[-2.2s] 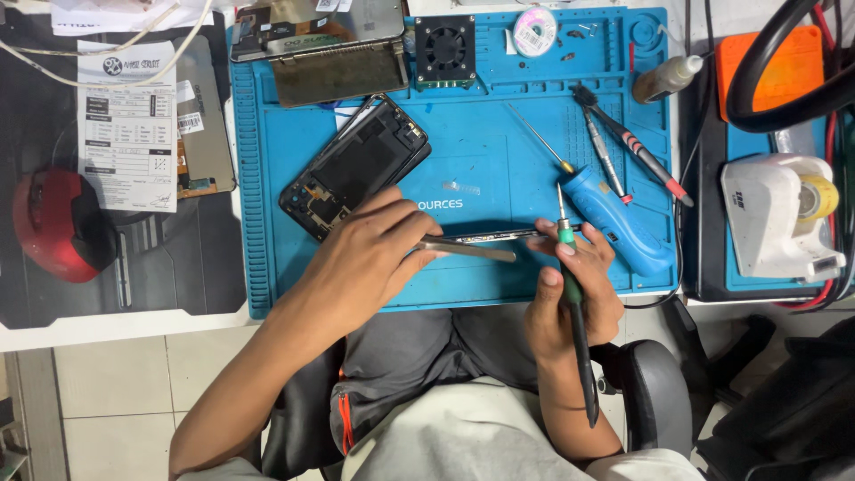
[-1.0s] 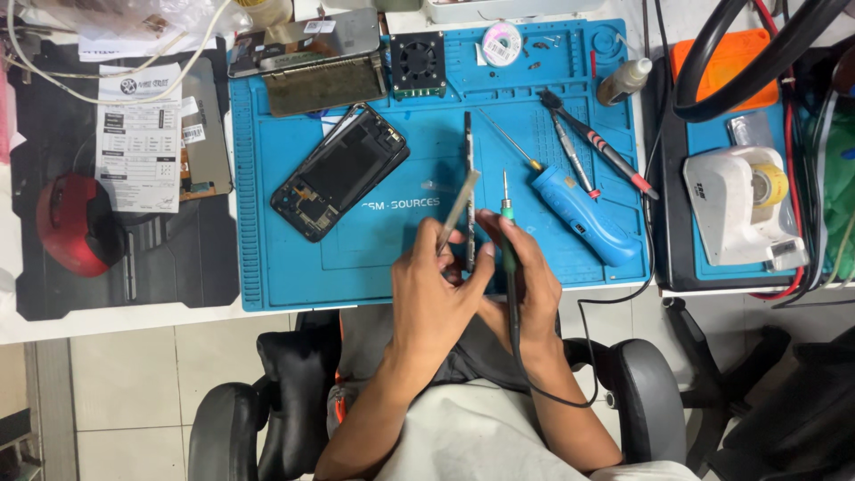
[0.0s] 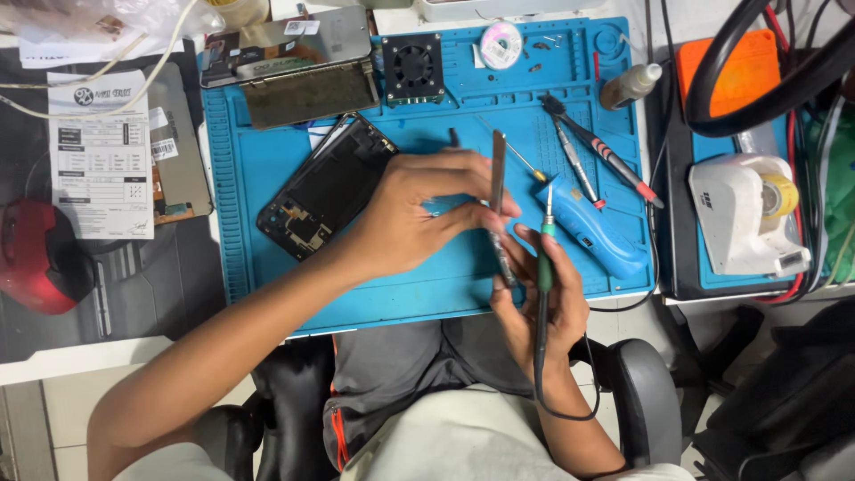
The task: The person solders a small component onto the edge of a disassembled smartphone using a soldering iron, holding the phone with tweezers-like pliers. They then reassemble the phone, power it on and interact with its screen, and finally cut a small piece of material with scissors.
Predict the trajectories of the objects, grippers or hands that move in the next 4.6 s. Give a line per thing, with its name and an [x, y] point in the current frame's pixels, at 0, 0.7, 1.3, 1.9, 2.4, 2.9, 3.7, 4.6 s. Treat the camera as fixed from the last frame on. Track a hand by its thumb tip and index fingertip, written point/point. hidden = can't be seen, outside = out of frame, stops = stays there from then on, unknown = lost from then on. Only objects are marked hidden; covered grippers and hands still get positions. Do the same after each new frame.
green-handled soldering iron: [545, 274] [554, 282] [603, 293] [614, 300] [614, 291] [606, 291] [608, 286] [614, 284]
metal tweezers: [497, 184] [520, 167] stops
left hand: [501, 226]/[504, 209] [515, 211]/[511, 206] [520, 213]/[515, 212] [518, 214]/[516, 214] [522, 215]/[516, 215] stops
right hand: [498, 281]/[547, 236] [512, 286]/[560, 245] [585, 286]/[604, 254] [591, 285]/[607, 275] [595, 275]/[609, 269] [571, 282]/[590, 261] [571, 276]/[588, 255] [577, 270]/[589, 250]

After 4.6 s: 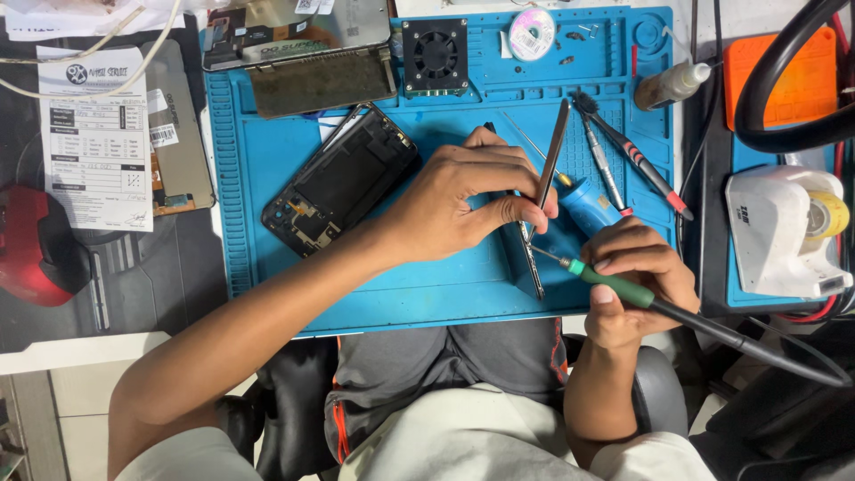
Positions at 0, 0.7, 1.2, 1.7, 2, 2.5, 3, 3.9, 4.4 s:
green-handled soldering iron: [636, 295] [639, 287] [638, 286] [641, 287] [638, 285] [640, 283] [648, 270] stops
right hand: [598, 279]/[611, 257] [603, 275]/[615, 255] [600, 273]/[611, 253] [602, 275]/[613, 254] [601, 273]/[611, 252] [601, 268]/[609, 250] stops

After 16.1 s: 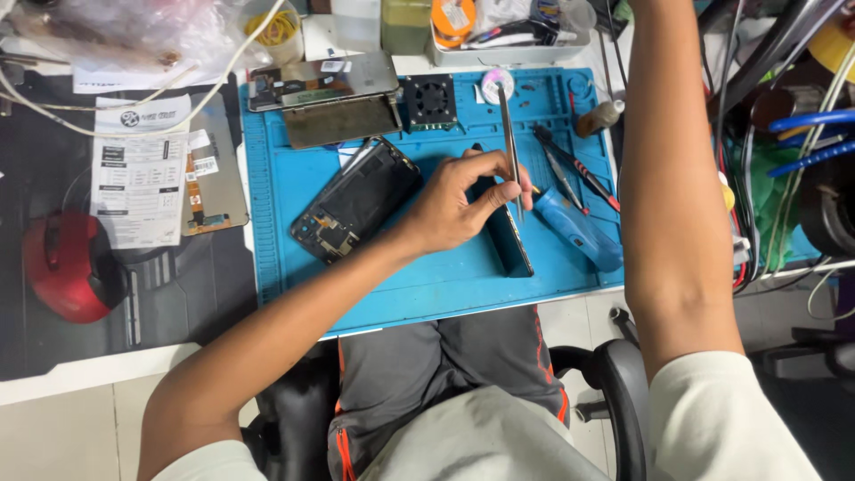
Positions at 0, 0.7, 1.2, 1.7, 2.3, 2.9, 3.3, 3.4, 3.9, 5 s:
black smartphone: [504, 222] [502, 221] [503, 220] [490, 196] [515, 211] [481, 223] [468, 275] [466, 251] [424, 205] [470, 274]
metal tweezers: [512, 151] [510, 152] [505, 135] [393, 84] [268, 183] [272, 204] stops
left hand: [524, 190]/[521, 192] [525, 189]/[524, 187] [518, 171]/[526, 165] [383, 121]/[389, 122] [270, 208]/[244, 193] [475, 248]/[496, 251] [476, 268]/[476, 264] [462, 248]/[449, 202] [374, 167]/[458, 136] [424, 212]/[506, 245]

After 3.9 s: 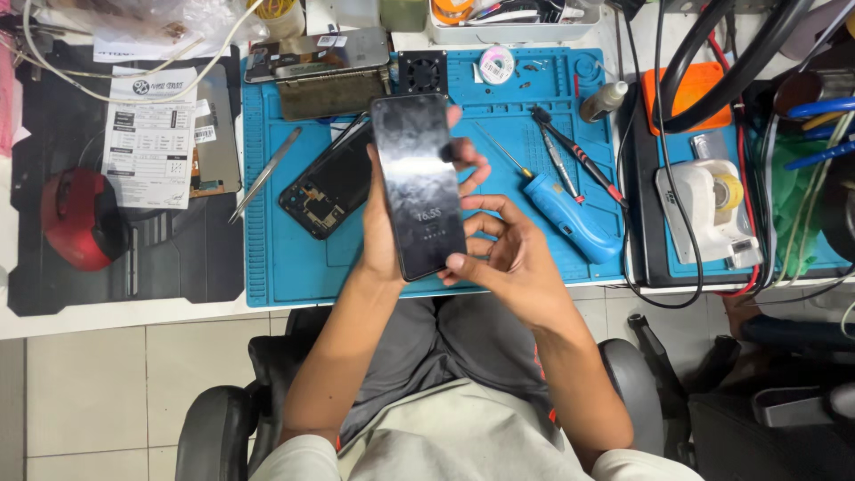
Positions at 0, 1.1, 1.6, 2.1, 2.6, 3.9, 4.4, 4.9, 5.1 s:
black smartphone: [418, 186] [457, 258] [459, 262] [465, 264] [468, 262] [454, 204] [467, 197] stops
left hand: [367, 144]/[457, 118] [419, 193]/[496, 231] [423, 195]/[502, 234] [427, 197]/[500, 236] [430, 194]/[509, 237] [427, 220]/[412, 161] [437, 230]/[435, 217] stops
right hand: [454, 259]/[458, 211] [491, 272]/[479, 174] [493, 278]/[480, 180] [502, 281]/[487, 188] [504, 277]/[493, 178] [450, 298]/[531, 185] [447, 291]/[532, 194] [447, 289]/[527, 193] [449, 287]/[512, 199]

